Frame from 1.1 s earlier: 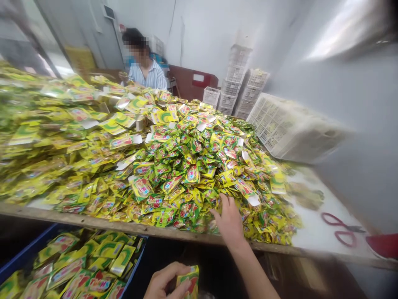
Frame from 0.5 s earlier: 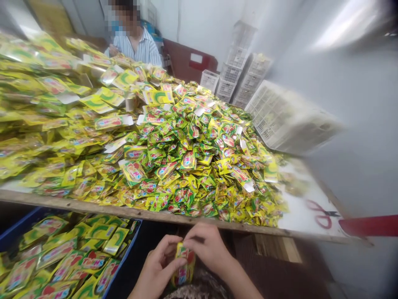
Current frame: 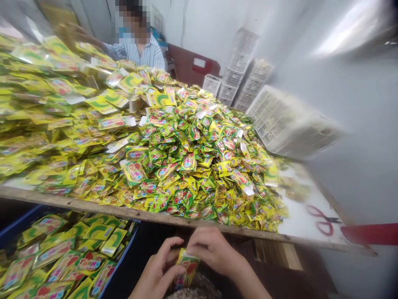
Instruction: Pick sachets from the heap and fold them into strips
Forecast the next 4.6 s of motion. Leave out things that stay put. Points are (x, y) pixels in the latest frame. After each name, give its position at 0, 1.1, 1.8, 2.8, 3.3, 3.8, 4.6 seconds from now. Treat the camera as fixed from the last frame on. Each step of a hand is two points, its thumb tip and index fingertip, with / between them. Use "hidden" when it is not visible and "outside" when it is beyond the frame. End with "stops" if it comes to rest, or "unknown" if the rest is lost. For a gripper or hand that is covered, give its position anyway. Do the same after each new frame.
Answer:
small bunch of yellow sachets: hidden hidden hidden hidden (225, 195) (203, 194) (187, 208)
left hand: (186, 265)/(186, 245) (182, 260)/(184, 250) (177, 259)/(181, 256) unknown
right hand: (188, 251)/(184, 254) (184, 250)/(181, 251) (182, 264)/(182, 254) (215, 195)/(220, 184) (230, 194)/(234, 188) (204, 194)/(205, 195) (187, 205)/(186, 202)

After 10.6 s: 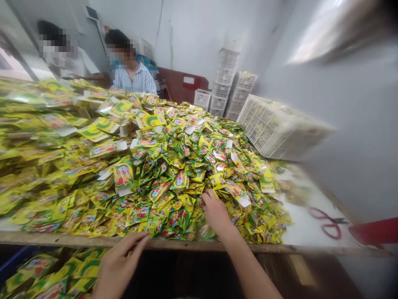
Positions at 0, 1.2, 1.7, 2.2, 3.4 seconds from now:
yellow-green watermelon-print carton: (236, 192) (236, 192) (235, 195) (225, 212) (186, 283)
small bunch of green and yellow sachets: hidden (243, 219) (268, 240) (249, 207) hidden
left hand: (156, 233)/(158, 230) (234, 211)/(241, 206) (236, 198)/(246, 193) (225, 216)/(228, 205) (193, 285)/(196, 267)
right hand: (207, 207)/(199, 199) (236, 223)/(239, 231) (270, 240)/(265, 237) (247, 205)/(248, 210) (189, 280)/(188, 288)

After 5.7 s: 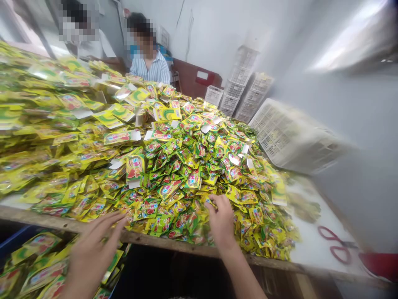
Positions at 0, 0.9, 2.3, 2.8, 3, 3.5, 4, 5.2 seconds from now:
yellow-green watermelon-print carton: (169, 189) (170, 186) hidden hidden (190, 281) outside outside outside
left hand: (139, 212)/(139, 208) (176, 189)/(163, 169) unknown
right hand: (206, 204)/(205, 199) (218, 215)/(215, 211) unknown

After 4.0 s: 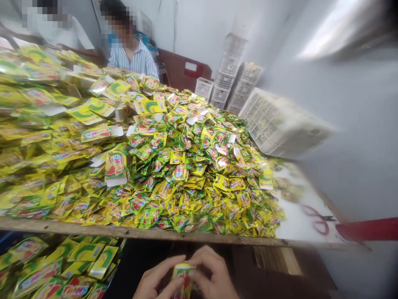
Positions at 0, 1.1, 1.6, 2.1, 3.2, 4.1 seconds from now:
yellow-green watermelon-print carton: (183, 282) (183, 288) (161, 279) hidden hidden hidden
small bunch of yellow sachets: hidden hidden hidden hidden (193, 245) (208, 226)
left hand: (182, 278)/(186, 256) (183, 278)/(187, 267) (153, 265)/(154, 260) unknown
right hand: (190, 272)/(189, 268) (190, 268)/(188, 270) (183, 254)/(176, 248) (174, 209)/(175, 205) (199, 239)/(197, 245) (208, 229)/(207, 231)

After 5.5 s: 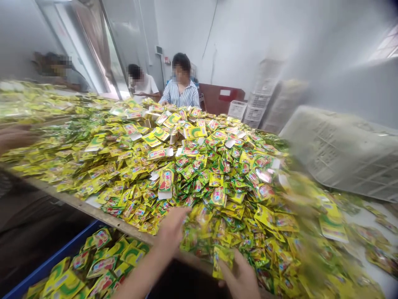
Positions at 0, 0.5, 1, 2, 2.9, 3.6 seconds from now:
yellow-green watermelon-print carton: (166, 181) (169, 184) (160, 170) (223, 288) outside outside
small bunch of yellow sachets: (223, 261) (227, 255) (230, 243) (229, 260) hidden hidden
left hand: (184, 218)/(195, 210) (161, 181)/(182, 177) (156, 172)/(168, 163) (232, 292)/(229, 275) outside outside
right hand: (220, 256)/(221, 256) (224, 250)/(222, 248) (230, 246)/(228, 242) (231, 270)/(233, 263) outside outside/(224, 298)

